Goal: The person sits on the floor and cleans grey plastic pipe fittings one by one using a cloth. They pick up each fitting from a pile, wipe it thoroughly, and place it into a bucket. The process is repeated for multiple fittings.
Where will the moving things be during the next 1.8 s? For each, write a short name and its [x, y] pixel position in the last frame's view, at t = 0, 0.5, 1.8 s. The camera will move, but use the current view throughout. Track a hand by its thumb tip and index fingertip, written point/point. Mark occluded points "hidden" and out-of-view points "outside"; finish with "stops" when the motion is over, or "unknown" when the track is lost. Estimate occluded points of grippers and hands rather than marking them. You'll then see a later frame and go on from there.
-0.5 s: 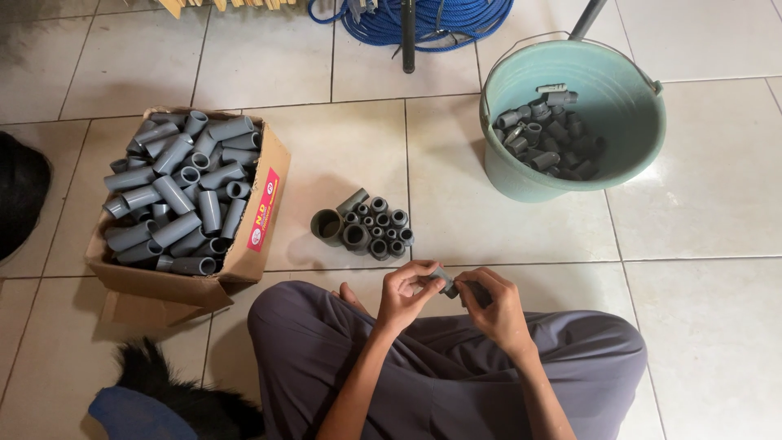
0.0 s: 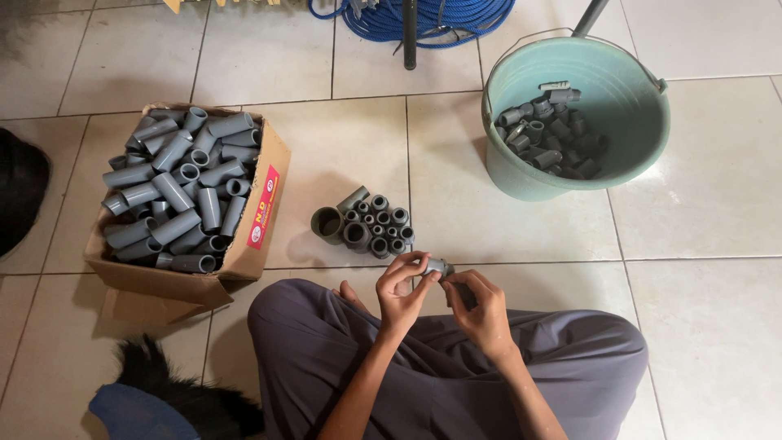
small dark cleaning cloth: [464, 293] [481, 288] [482, 288]
right hand: [448, 281]/[444, 282] [454, 280]/[458, 275] [461, 274]/[460, 272]

